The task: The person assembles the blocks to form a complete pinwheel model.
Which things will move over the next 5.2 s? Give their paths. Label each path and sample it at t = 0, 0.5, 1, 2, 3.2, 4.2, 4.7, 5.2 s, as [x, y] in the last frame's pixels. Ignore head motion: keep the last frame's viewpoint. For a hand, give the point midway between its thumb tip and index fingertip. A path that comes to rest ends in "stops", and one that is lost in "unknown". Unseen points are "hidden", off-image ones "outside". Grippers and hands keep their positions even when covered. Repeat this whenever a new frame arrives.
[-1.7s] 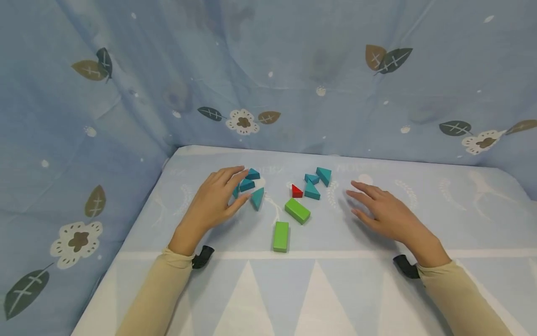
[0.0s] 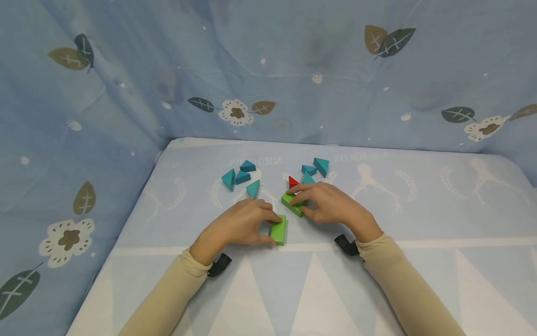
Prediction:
green rectangular block: [279, 230] [278, 224] [277, 220] stops
green rectangular block: [293, 204] [292, 202] [289, 199] [285, 194] [281, 193] stops
right hand: [293, 209] [288, 208] [285, 202] [285, 199] [284, 202] stops

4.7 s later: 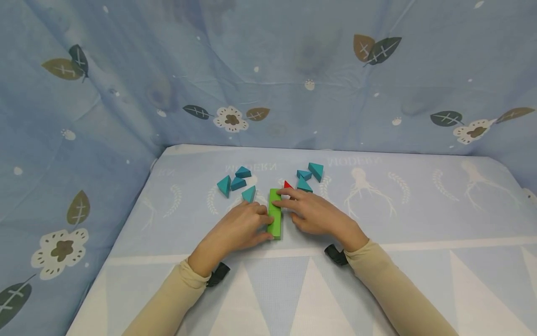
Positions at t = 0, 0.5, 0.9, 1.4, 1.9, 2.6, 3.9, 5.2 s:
right hand: [280, 209] [281, 209] [280, 210] [287, 199] [291, 197] [290, 197] [287, 195] [279, 190]

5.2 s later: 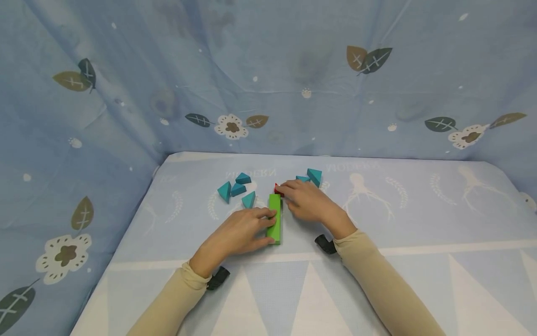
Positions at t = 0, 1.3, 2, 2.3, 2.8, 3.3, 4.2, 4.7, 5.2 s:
teal triangular block: hidden hidden hidden [300, 189] [300, 190] [290, 189] [283, 187] stops
right hand: [278, 195] [277, 197] [276, 198] [287, 183] [299, 195] [289, 196] [282, 199] stops

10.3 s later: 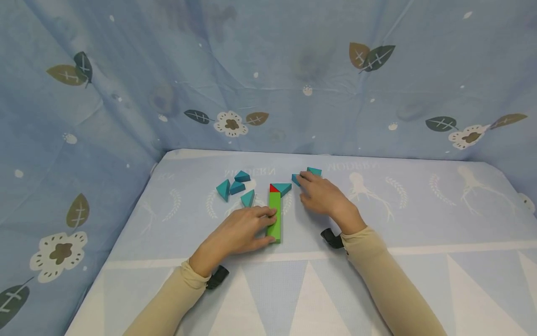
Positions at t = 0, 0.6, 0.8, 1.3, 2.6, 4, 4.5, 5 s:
teal triangular block: [296, 178] [290, 178] [289, 177] [285, 179] [279, 181] stops
right hand: [297, 185] [292, 182] [291, 184] [284, 185] [276, 187] stops

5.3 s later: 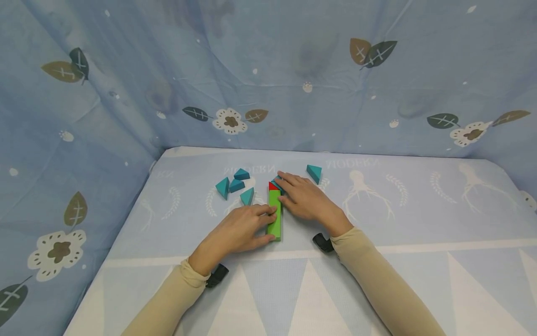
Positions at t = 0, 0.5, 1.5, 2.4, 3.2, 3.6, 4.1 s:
teal triangular block: [315, 173] [315, 173] [315, 173] [315, 173] [315, 172] [307, 170] [299, 167]
right hand: [274, 189] [271, 193] [272, 192] [284, 181] [315, 177] [308, 176] [300, 176]

